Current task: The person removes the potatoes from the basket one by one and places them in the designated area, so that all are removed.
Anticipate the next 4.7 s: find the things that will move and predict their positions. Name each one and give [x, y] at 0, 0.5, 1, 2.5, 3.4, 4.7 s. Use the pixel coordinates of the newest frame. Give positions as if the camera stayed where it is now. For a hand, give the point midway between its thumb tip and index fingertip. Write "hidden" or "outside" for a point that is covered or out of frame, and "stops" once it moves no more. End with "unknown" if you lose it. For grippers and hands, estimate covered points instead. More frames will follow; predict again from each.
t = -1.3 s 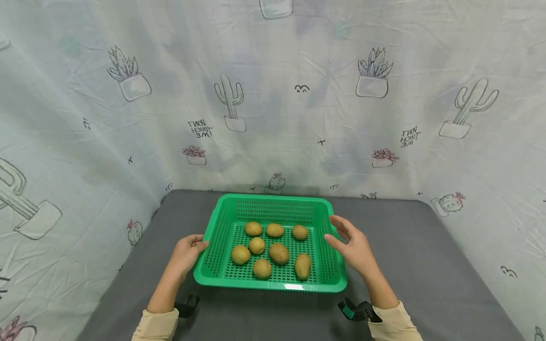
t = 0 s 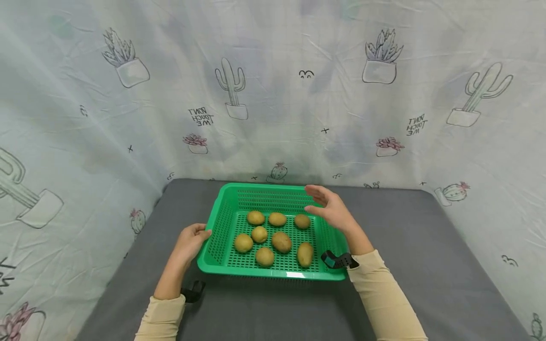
right hand: [303, 198] [299, 203] [296, 207] [297, 218] [296, 224] [296, 218]

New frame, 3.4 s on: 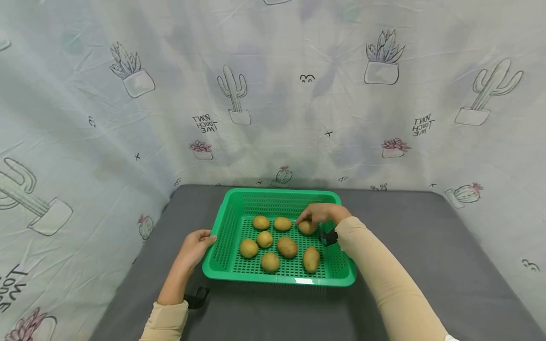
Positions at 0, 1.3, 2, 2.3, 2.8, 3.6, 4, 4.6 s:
round brownish potato: [307, 226] [306, 221] [311, 215] [315, 213] [326, 207] [358, 206] [364, 219] [361, 229]
right hand: [301, 228] [301, 222] [306, 215] [310, 213] [323, 206] [356, 206] [363, 217] [360, 227]

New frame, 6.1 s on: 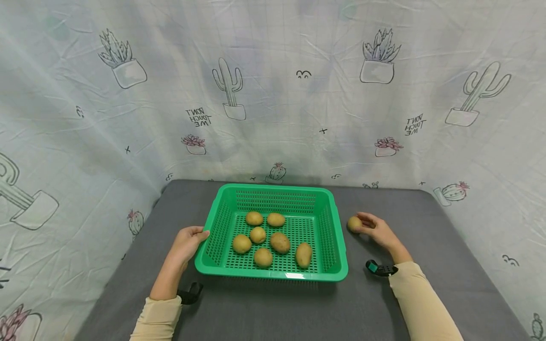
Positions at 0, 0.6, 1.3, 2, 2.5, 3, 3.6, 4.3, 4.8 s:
right hand: [356, 222] [361, 217] [353, 205] [328, 197] [312, 198] [302, 206] [294, 218] [293, 234] [295, 243]

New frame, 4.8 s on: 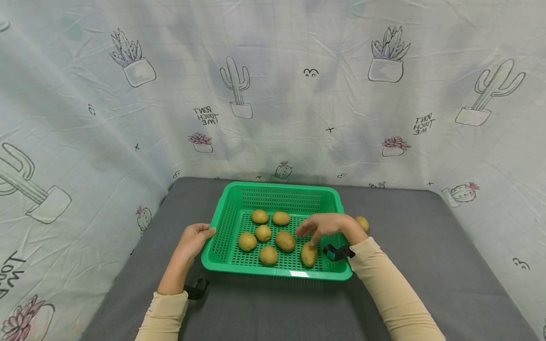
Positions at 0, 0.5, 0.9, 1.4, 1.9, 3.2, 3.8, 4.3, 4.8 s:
long yellow potato: [309, 254] [308, 254] [307, 254] [306, 255] [307, 255] [299, 241] [300, 230] [308, 217] [322, 207]
right hand: [300, 241] [302, 249] [301, 253] [302, 255] [302, 257] [294, 241] [297, 229] [305, 216] [321, 206]

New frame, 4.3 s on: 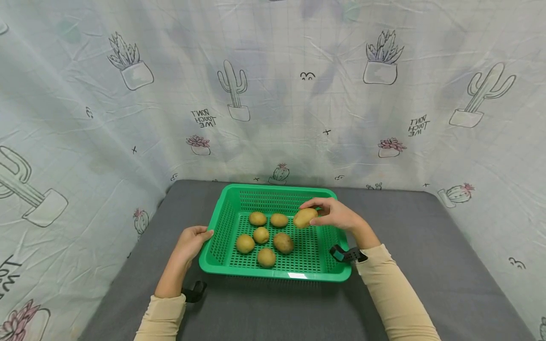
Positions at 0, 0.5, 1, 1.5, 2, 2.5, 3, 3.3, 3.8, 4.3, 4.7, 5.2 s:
long yellow potato: [305, 218] [319, 208] [339, 204] [352, 207] [367, 212] [376, 221] stops
right hand: [302, 217] [318, 207] [339, 204] [353, 207] [368, 211] [378, 218] [380, 222] [379, 223] [379, 224] [381, 224] [383, 223] [383, 212]

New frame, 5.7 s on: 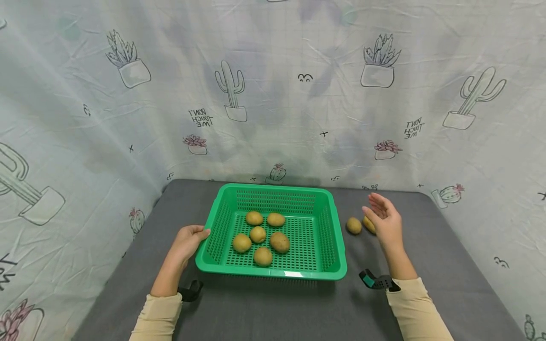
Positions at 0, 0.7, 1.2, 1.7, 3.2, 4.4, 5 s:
small oval potato: [276, 220] [276, 220] [276, 220] [276, 220] [275, 219] [275, 219] [272, 209]
right hand: [367, 201] [334, 190] [302, 185] [281, 179] [272, 216] [270, 219] [266, 209]

